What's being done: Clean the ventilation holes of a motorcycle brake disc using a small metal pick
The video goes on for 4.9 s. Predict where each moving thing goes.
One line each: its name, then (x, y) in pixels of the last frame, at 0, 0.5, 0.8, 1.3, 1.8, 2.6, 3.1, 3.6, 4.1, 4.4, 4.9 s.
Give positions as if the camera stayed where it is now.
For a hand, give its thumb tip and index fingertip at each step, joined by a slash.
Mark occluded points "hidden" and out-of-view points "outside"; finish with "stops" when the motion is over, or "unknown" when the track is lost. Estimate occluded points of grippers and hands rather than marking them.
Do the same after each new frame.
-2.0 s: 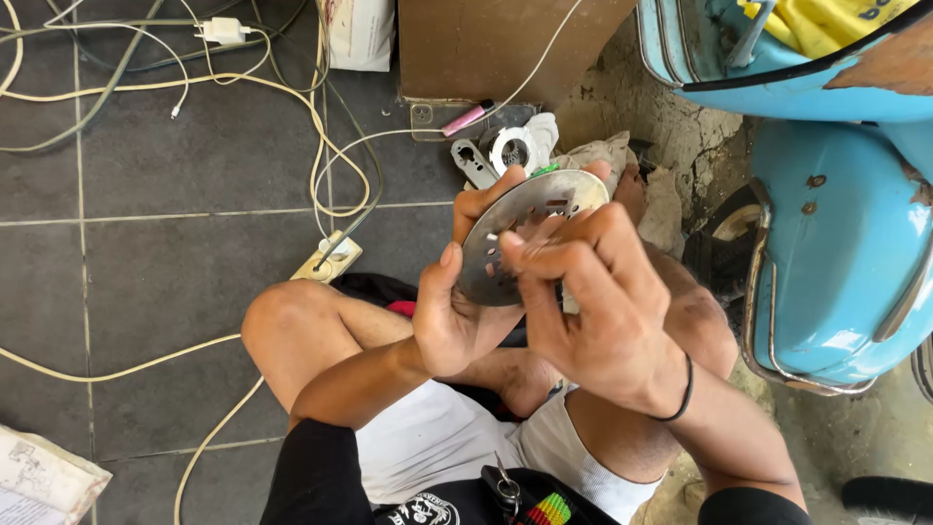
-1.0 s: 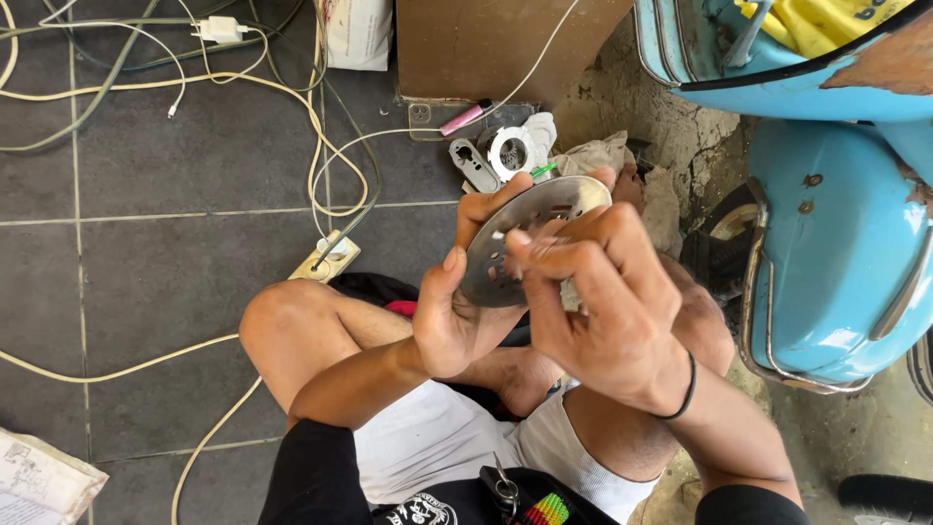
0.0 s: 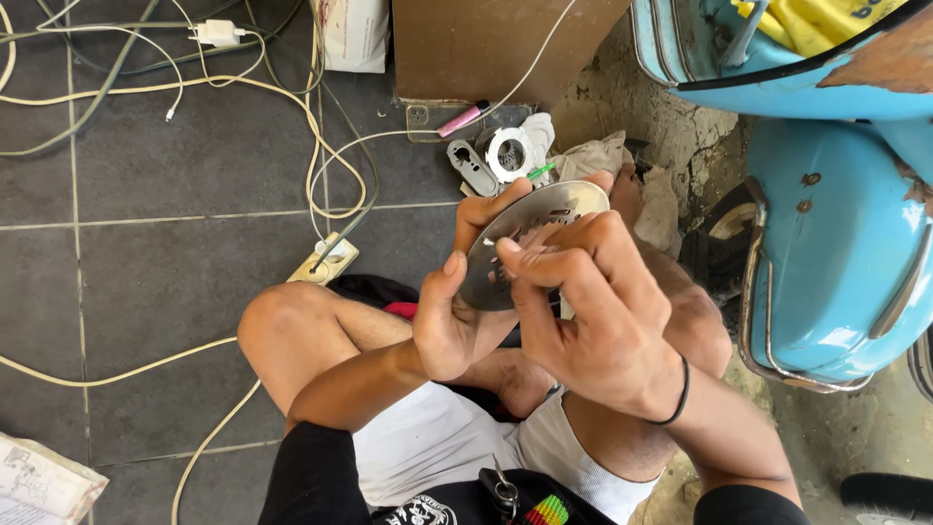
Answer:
perforated metal brake disc: (532, 244) (536, 248) (539, 246) (537, 250) (538, 248) (546, 248) (546, 244) (547, 248) (549, 250) (555, 250) (548, 245)
small metal pick: (513, 257) (519, 258) (517, 252) (512, 255) (533, 246) (529, 249) (547, 233) stops
left hand: (459, 258)/(521, 190) (466, 260)/(525, 195) (470, 258)/(531, 193) (462, 256)/(525, 191) (465, 255)/(520, 187) (471, 253)/(532, 185) (475, 252)/(532, 185) (477, 256)/(533, 190) (479, 259)/(534, 192) (489, 261)/(549, 192) (480, 252)/(545, 180)
right hand: (506, 253)/(519, 263) (510, 254)/(522, 264) (514, 253)/(518, 259) (512, 259)/(511, 254) (525, 247)/(537, 254) (528, 252)/(529, 246) (537, 234)/(543, 241) (534, 232)/(549, 242) (534, 227)/(549, 240) (538, 239)/(551, 243) (550, 242)/(550, 231)

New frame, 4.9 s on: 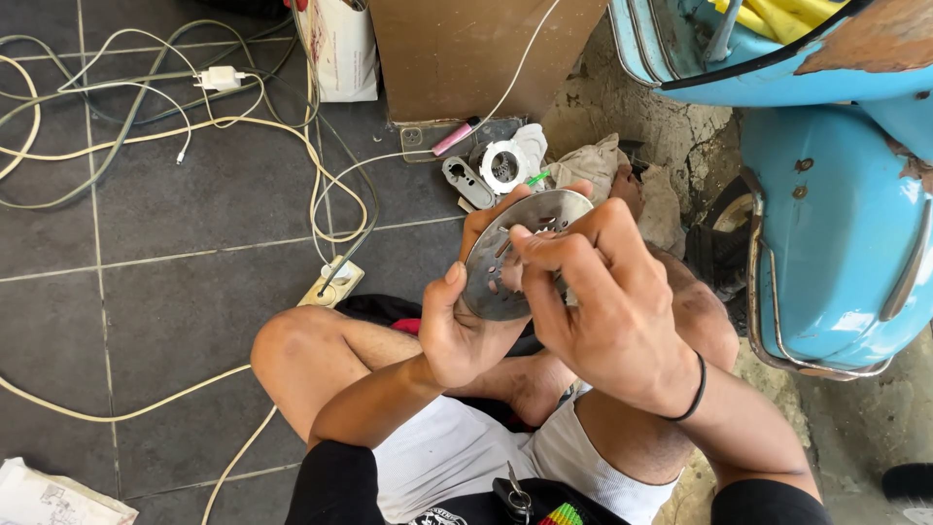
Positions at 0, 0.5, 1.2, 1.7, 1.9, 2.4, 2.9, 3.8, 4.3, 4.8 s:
perforated metal brake disc: (528, 254) (515, 257) (524, 248) (516, 248) (517, 250) (514, 256) (508, 257) (519, 264) stops
small metal pick: (526, 246) (524, 239) (534, 223) (524, 226) (527, 223) (525, 231) (503, 264) (528, 245) (526, 247) (510, 267)
left hand: (462, 267)/(521, 193) (445, 277)/(507, 196) (451, 250)/(532, 179) (444, 255)/(510, 179) (446, 257)/(511, 180) (447, 268)/(508, 190) (447, 267)/(504, 195) (448, 280)/(507, 206) (447, 282)/(503, 211) (453, 279)/(507, 202)
right hand: (527, 251)/(524, 241) (525, 239)/(526, 231) (540, 228)/(543, 222) (523, 239)/(540, 227) (529, 232)/(543, 229) (526, 237)/(541, 234) (498, 270)/(513, 270) (525, 244)/(538, 250) (525, 241)/(538, 258) (505, 267)/(520, 272)

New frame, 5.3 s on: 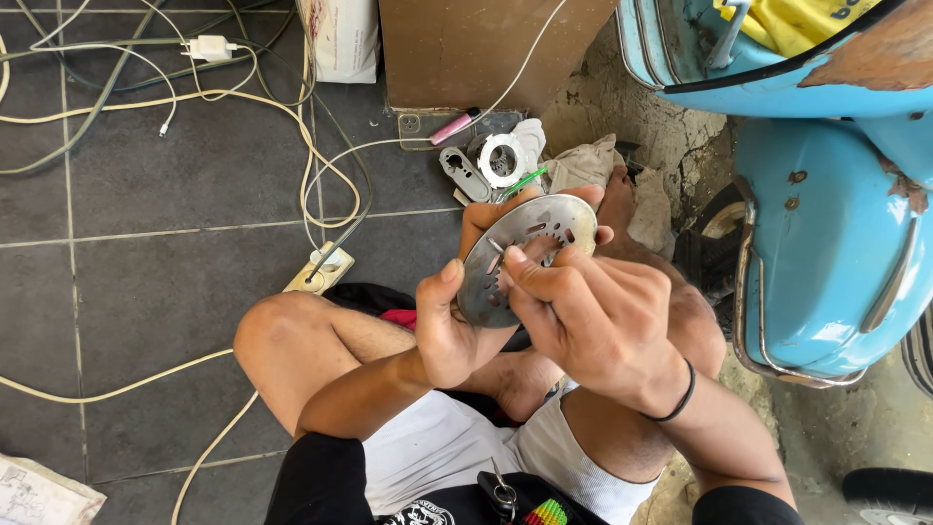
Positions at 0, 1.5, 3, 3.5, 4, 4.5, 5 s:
small metal pick: (513, 262) (502, 279) (514, 256) (511, 263) (509, 265) (507, 270) (499, 285)
left hand: (461, 262)/(529, 187) (468, 256)/(558, 203) (437, 222)/(568, 205) (406, 214)/(579, 203) (400, 215)/(578, 205) (402, 218)/(579, 210) (403, 227)/(579, 219)
right hand: (518, 267)/(522, 267) (515, 285)/(514, 288) (517, 269)/(521, 258) (519, 265)/(531, 272) (515, 265)/(531, 277) (513, 269)/(530, 281) (503, 295)/(511, 293)

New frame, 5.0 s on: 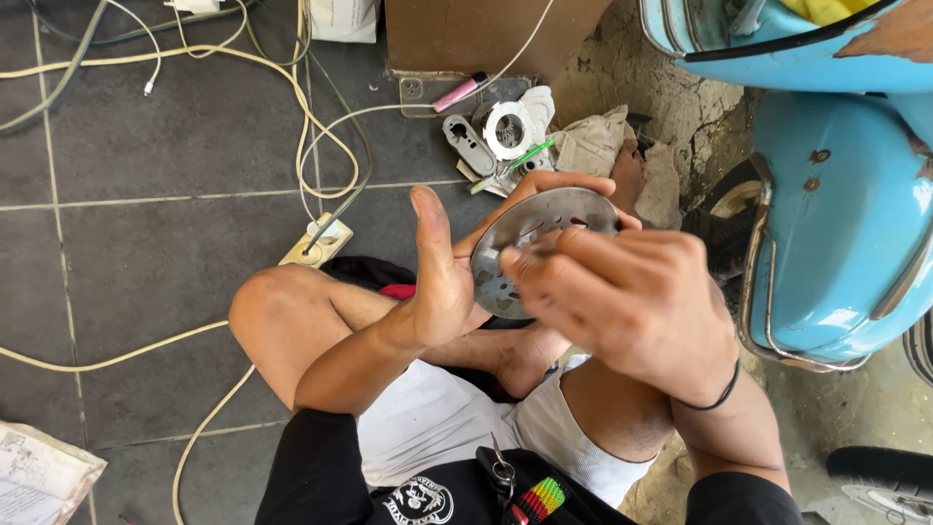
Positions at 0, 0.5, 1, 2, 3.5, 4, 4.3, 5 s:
perforated metal brake disc: (544, 252) (547, 255) (549, 256) (562, 234) (546, 231) stops
small metal pick: (513, 262) (512, 269) (505, 269) (578, 201) (544, 236) (524, 242) (524, 244) (545, 227)
left hand: (411, 198)/(606, 193) (413, 196)/(613, 194) (421, 196)/(616, 193) (472, 198)/(574, 199) (474, 208)/(534, 216) (471, 206)/(533, 218) (470, 204)/(532, 219) (477, 216)/(584, 150)
right hand: (517, 273)/(526, 272) (520, 284)/(528, 283) (522, 287)/(520, 273) (569, 204)/(596, 203) (522, 236)/(552, 238) (520, 242)/(539, 240) (518, 243)/(538, 242) (529, 232)/(560, 232)

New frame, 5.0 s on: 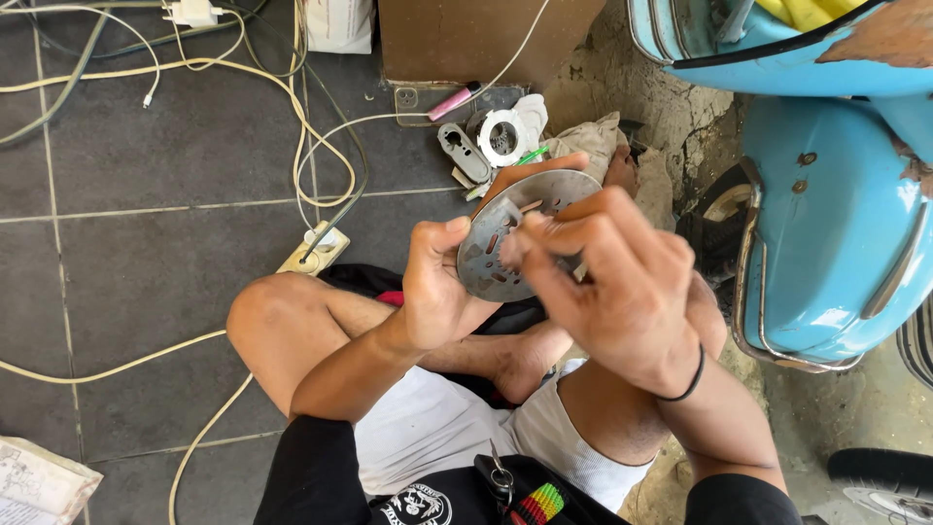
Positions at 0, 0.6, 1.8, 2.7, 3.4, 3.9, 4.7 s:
small metal pick: (532, 232) (519, 243) (514, 245) (525, 230) (527, 242) (532, 231) (517, 238)
left hand: (466, 221)/(568, 156) (471, 225)/(578, 158) (462, 229)/(569, 153) (452, 219)/(516, 215) (455, 232)/(558, 154) (451, 228)/(556, 145) (453, 230)/(557, 145)
right hand: (518, 237)/(547, 236) (512, 245)/(533, 250) (506, 247)/(527, 245) (506, 231)/(530, 223) (518, 238)/(535, 233) (530, 229)/(544, 222) (508, 238)/(528, 230)

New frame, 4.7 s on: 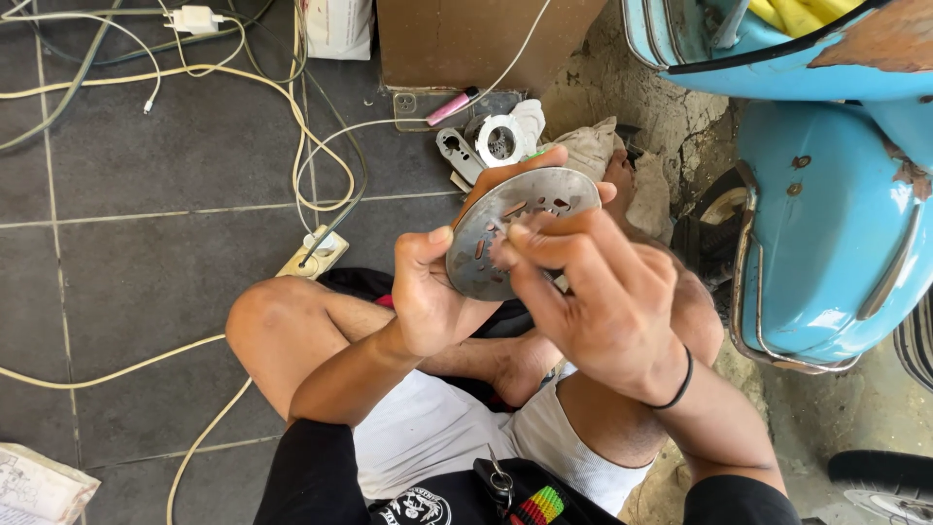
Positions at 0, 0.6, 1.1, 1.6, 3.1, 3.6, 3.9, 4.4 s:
small metal pick: (516, 244) (529, 230) (530, 230) (541, 224) (536, 229) (535, 232) (532, 239) (529, 238)
left hand: (453, 236)/(555, 153) (457, 233)/(552, 145) (457, 238)/(536, 144) (463, 240)/(540, 152) (456, 243)/(541, 145) (452, 247)/(548, 153) (451, 251)/(548, 153) (451, 247)/(541, 159)
right hand: (507, 244)/(527, 236) (528, 232)/(535, 221) (513, 235)/(533, 225) (531, 221)/(546, 222) (525, 226)/(542, 220) (532, 235)/(542, 220) (527, 241)/(541, 228) (512, 237)/(534, 236)

